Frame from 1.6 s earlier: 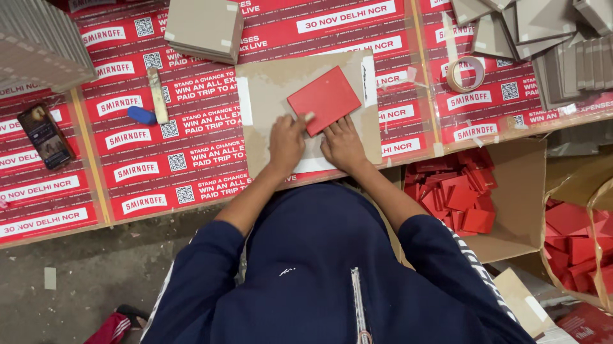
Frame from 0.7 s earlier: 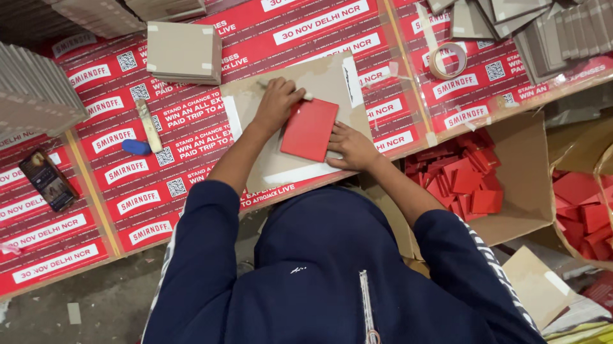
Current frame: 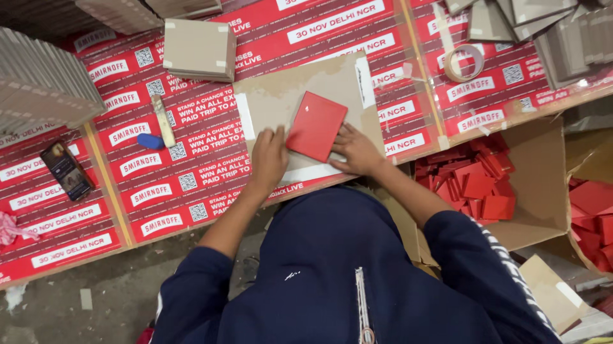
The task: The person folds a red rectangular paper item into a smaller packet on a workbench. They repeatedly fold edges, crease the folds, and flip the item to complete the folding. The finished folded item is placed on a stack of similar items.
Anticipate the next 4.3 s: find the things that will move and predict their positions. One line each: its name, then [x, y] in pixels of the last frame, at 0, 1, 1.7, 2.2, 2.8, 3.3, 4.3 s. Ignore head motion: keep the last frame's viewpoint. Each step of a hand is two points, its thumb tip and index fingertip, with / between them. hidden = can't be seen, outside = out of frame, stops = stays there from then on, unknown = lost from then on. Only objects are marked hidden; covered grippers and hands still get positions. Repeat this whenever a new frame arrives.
red paper-covered box: [316, 126] [309, 125] [305, 136] [305, 136] [334, 114] [340, 109] [335, 108]
cream creasing stick: hidden hidden [316, 126] [289, 175] [289, 133] [324, 79] [304, 54]
left hand: [280, 145]/[282, 128] [347, 133]/[351, 121] [329, 138]/[338, 127] [307, 191]/[308, 181] [287, 141]/[284, 125] [321, 93]/[331, 71] [299, 67]/[301, 47]
right hand: [331, 161]/[324, 146] [325, 170]/[326, 152] [324, 170]/[321, 155] [325, 169]/[319, 152] [346, 121]/[344, 120] [351, 115]/[344, 118] [341, 110]/[340, 112]

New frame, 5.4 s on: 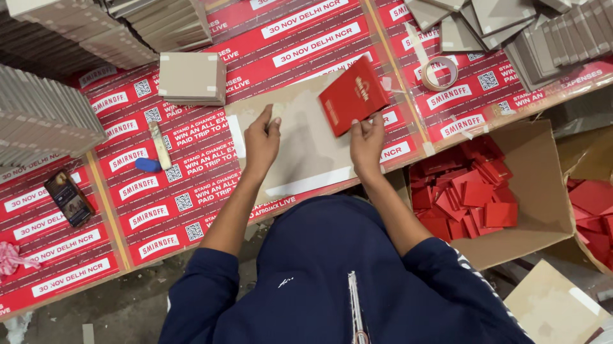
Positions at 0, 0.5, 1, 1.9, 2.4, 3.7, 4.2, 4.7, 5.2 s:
red paper-covered box: [353, 96] [316, 128] [302, 136] [315, 128] [309, 124] [306, 135] [309, 154] [298, 126] [307, 130]
cream creasing stick: [268, 106] [277, 118] [273, 111] [284, 128] [272, 101] [343, 154] [291, 134] [297, 122] [311, 131]
left hand: [277, 119]/[270, 103] [284, 121]/[278, 110] [295, 127]/[289, 119] [303, 129]/[291, 116] [271, 119]/[268, 98] [334, 166]/[340, 144] [308, 143]/[286, 120] [312, 126]/[290, 104] [316, 151]/[321, 129]
right hand: [354, 121]/[361, 112] [316, 167]/[318, 149] [317, 162]/[324, 160] [319, 137]/[322, 129] [318, 141]/[319, 142] [328, 141]/[322, 138] [307, 134]/[302, 125] [312, 146]/[303, 127] [319, 146]/[313, 128]

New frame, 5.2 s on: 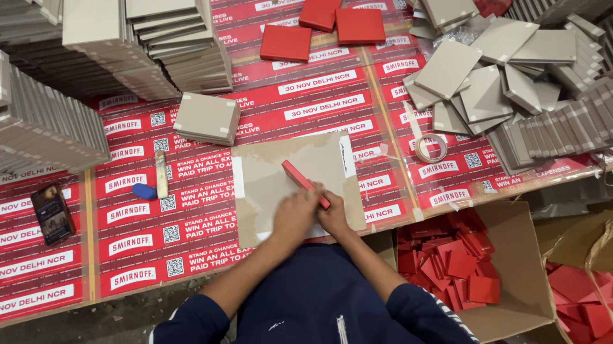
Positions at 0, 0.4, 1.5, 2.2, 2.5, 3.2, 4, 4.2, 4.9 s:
red paper-covered box: [305, 183] [304, 184] [303, 182] [306, 182] [322, 189] [498, 270] hidden hidden hidden
cream creasing stick: [309, 186] [318, 194] [319, 195] [326, 200] [329, 202] [305, 162] [284, 127] [282, 128] [279, 128]
red paper-covered box: [360, 26] [360, 26] [360, 26] [360, 26] [360, 26] [360, 26] outside outside [263, 30]
red paper-covered box: [285, 43] [285, 43] [285, 43] [285, 43] [285, 43] [285, 43] [285, 43] [285, 43] [274, 55]
left hand: [311, 205]/[319, 185] [311, 205]/[317, 185] [316, 206]/[322, 189] [325, 226]/[332, 209] [314, 219]/[324, 197] [280, 167]/[289, 146] [277, 146]/[277, 123] [273, 145]/[274, 124] [270, 147]/[271, 126]
right hand: [313, 200]/[310, 182] [311, 198]/[314, 195] [312, 200]/[310, 181] [309, 195]/[314, 182] [335, 195]/[356, 180] [404, 226]/[406, 227] [347, 29]/outside [307, 34]/outside [274, 49]/[282, 23]

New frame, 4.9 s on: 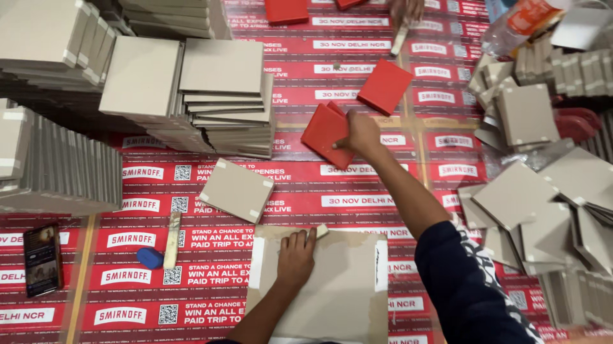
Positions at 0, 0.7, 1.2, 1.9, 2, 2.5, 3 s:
cream creasing stick: [320, 231] [318, 237] [317, 233] [303, 228] [304, 231] [315, 283] [314, 321]
red paper-covered box: [329, 134] [430, 278] stops
red paper-covered box: [328, 137] [423, 279] hidden hidden hidden [426, 300] [426, 300]
red paper-covered box: [385, 86] [385, 86] [382, 88] [353, 214] [348, 241] [336, 236] [331, 258]
left hand: [306, 249]/[312, 228] [305, 253]/[311, 232] [304, 253]/[309, 230] [295, 249]/[295, 227] [295, 252]/[295, 229] [305, 304]/[308, 282] [305, 334]/[307, 316]
right hand: [334, 148]/[349, 122] [446, 279]/[462, 269] [364, 79]/[399, 74] [350, 235]/[361, 206] [362, 297]/[357, 250] [364, 296]/[360, 283] [337, 319]/[337, 315]

